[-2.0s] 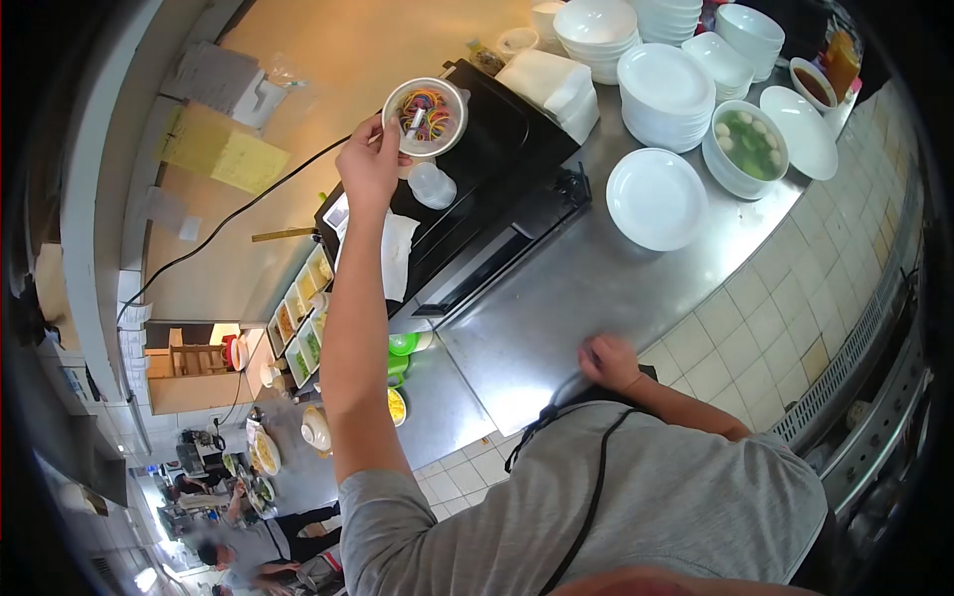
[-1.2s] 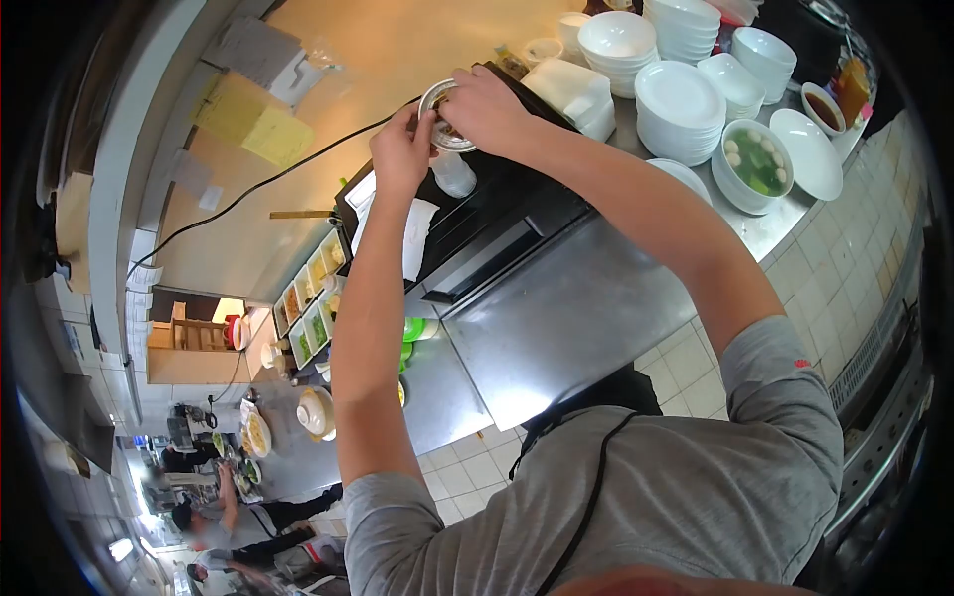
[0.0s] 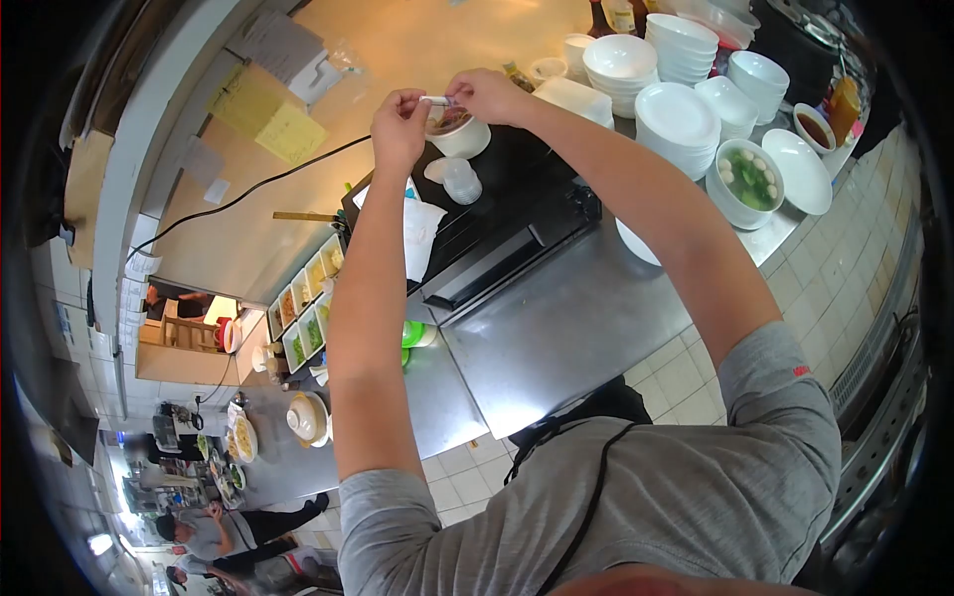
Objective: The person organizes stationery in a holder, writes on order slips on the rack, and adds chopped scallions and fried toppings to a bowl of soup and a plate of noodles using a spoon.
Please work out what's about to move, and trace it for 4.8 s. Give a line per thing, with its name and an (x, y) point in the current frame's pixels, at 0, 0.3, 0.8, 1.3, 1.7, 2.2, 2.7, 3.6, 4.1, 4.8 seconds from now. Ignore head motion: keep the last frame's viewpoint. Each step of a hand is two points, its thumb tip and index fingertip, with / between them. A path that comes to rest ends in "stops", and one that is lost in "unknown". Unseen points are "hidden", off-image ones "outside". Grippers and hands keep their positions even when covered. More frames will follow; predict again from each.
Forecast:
short white pen: (435, 101) (420, 98) (399, 143) (339, 374) (339, 472) (246, 416) (149, 322) (141, 300) stops
left hand: (428, 103)/(421, 96) (412, 102)/(406, 98) (376, 148)/(378, 155) (322, 382)/(342, 395) (337, 484)/(348, 487) (292, 480)/(302, 481) (173, 374)/(168, 370) (151, 324)/(137, 313) unknown
right hand: (455, 95)/(448, 94) (452, 98)/(444, 85) (398, 154)/(388, 148) (332, 381)/(333, 376) (333, 483)/(333, 480) (244, 428)/(244, 422) (148, 335)/(148, 325) (138, 310)/(138, 304) stops

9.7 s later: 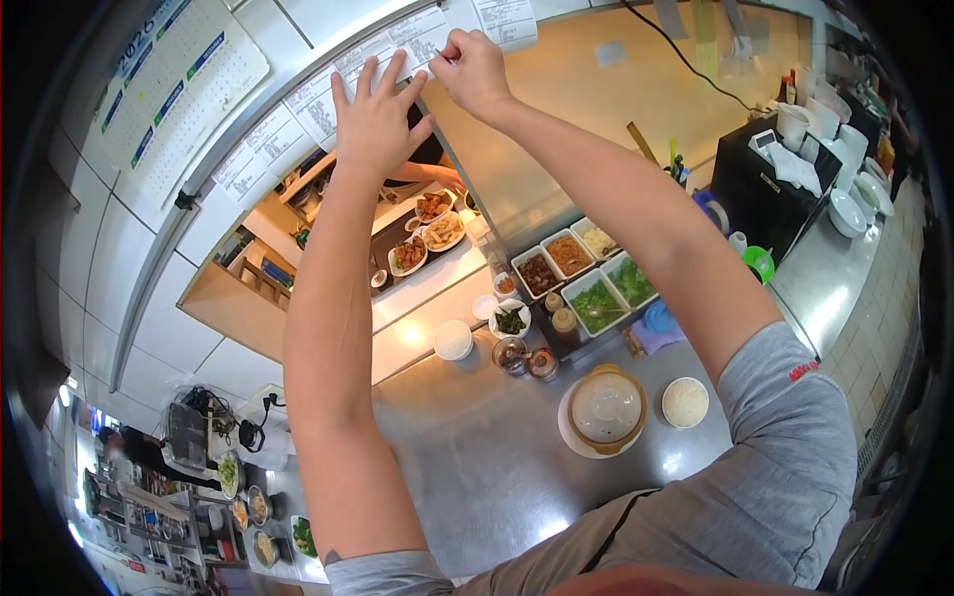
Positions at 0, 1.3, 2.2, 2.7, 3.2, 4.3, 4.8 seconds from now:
short white pen: (446, 58) (455, 53) (426, 62) (427, 61) (440, 51) (736, 326) (695, 337)
left hand: (427, 115)/(422, 73) (434, 125)/(422, 66) (435, 131)/(419, 74) (436, 130)/(420, 74) (435, 129)/(422, 74) (530, 190)/(505, 146) (512, 485)/(489, 462)
right hand: (430, 62)/(448, 59) (448, 50)/(453, 42) (412, 64)/(419, 63) (413, 63)/(422, 62) (428, 53)/(436, 52) (739, 333)/(740, 324) (695, 344)/(700, 341)

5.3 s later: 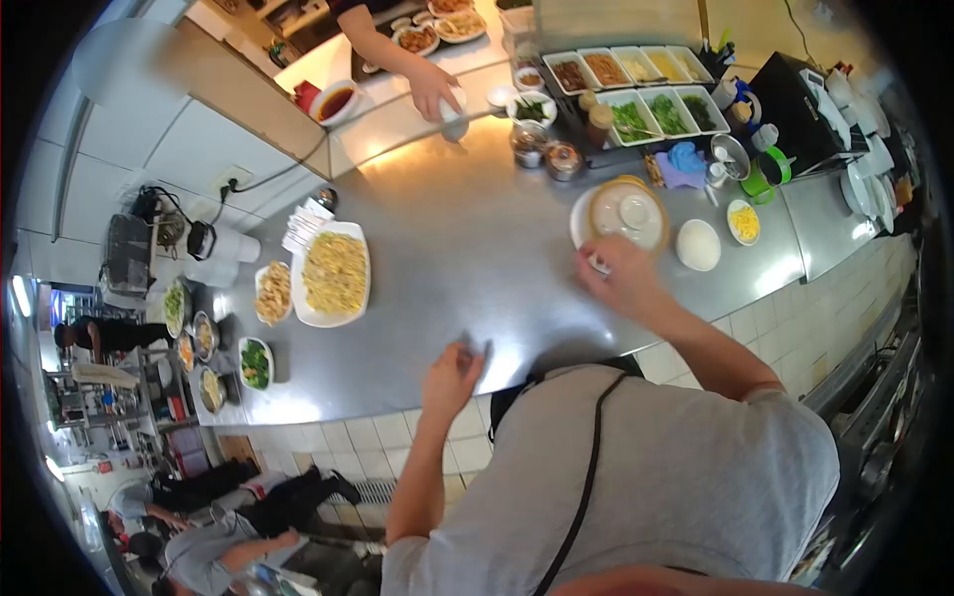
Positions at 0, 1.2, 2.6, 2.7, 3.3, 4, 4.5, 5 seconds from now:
small white dish of broccoli: (256, 364) (256, 364) (256, 364) (256, 364) (256, 364) (254, 367) (260, 367) (280, 365)
left hand: (481, 357)/(464, 349) (488, 337)/(477, 348) (502, 326)/(490, 340) (504, 322)/(492, 333) (361, 346)/(381, 353) (258, 387)/(266, 378) (267, 384)/(275, 381) (288, 389)/(296, 382)
right hand: (583, 264)/(587, 255) (550, 325)/(556, 318) (527, 323)/(534, 318) stops

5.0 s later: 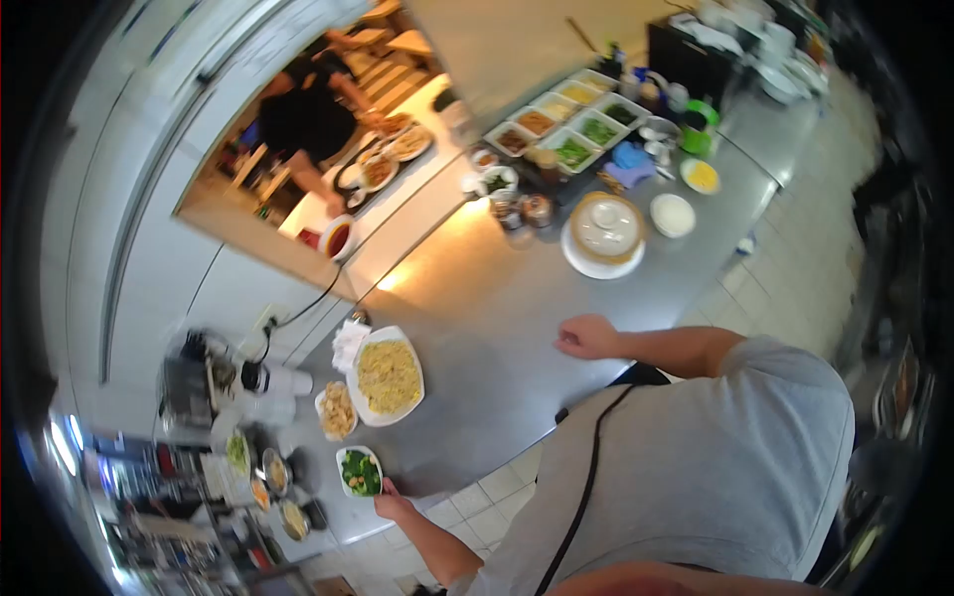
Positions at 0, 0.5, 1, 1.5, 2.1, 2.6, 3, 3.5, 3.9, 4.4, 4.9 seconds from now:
left hand: (373, 492)/(379, 485) (450, 430)/(454, 438) (594, 336)/(597, 332) (741, 282)/(736, 275) (791, 222)/(782, 233) (851, 111)/(844, 111) (821, 99)/(812, 110) (788, 65)/(783, 73) (780, 66)/(777, 78) (788, 73)/(791, 87) (780, 73)/(778, 86)
right hand: (560, 345)/(569, 340) (600, 342)/(601, 338) (788, 217)/(781, 214) (903, 213)/(893, 205) (873, 185)/(866, 188) (874, 173)/(867, 183) (864, 134)/(857, 145) (817, 75)/(813, 86) (811, 80)/(806, 85) stops

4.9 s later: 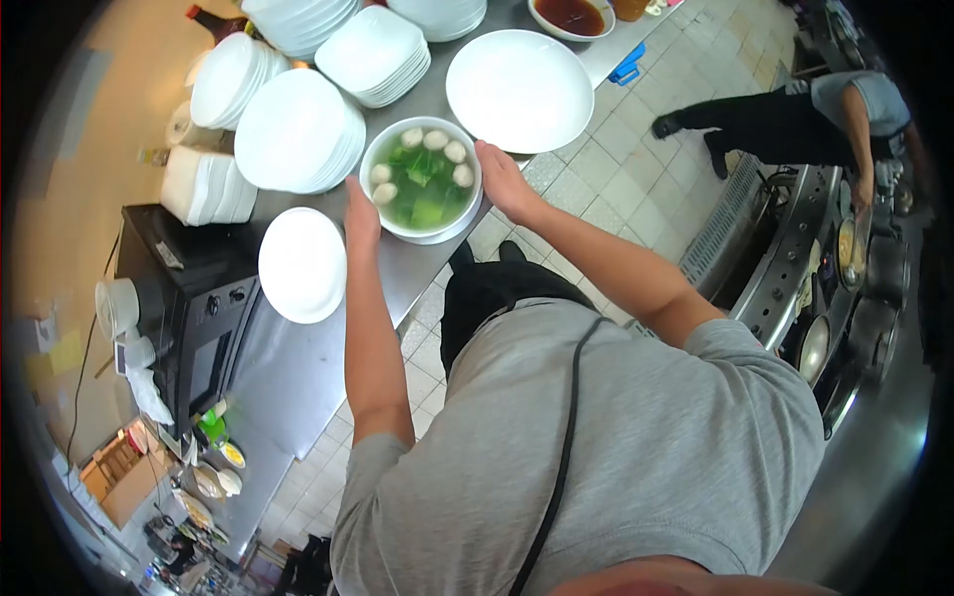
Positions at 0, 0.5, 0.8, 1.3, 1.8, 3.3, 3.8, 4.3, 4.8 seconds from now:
white bowl of fish ball soup with underplate: (422, 179) (426, 179) (428, 193) (368, 279) (285, 431) (253, 539) (239, 530) (227, 512) (223, 509)
left hand: (347, 178)/(367, 182) (351, 181)/(369, 176) (347, 195)/(370, 182) (288, 303)/(315, 276) (246, 455)/(270, 431) (252, 554)/(254, 540) (237, 543)/(239, 531) (221, 519)/(225, 511) (212, 510)/(222, 508)
right hand: (480, 145)/(467, 155) (488, 144)/(473, 150) (493, 143)/(474, 148) (418, 227)/(399, 231) (284, 409)/(291, 397) (235, 533)/(240, 530) (223, 523)/(227, 517) (217, 509)/(220, 505) (208, 517)/(214, 512)

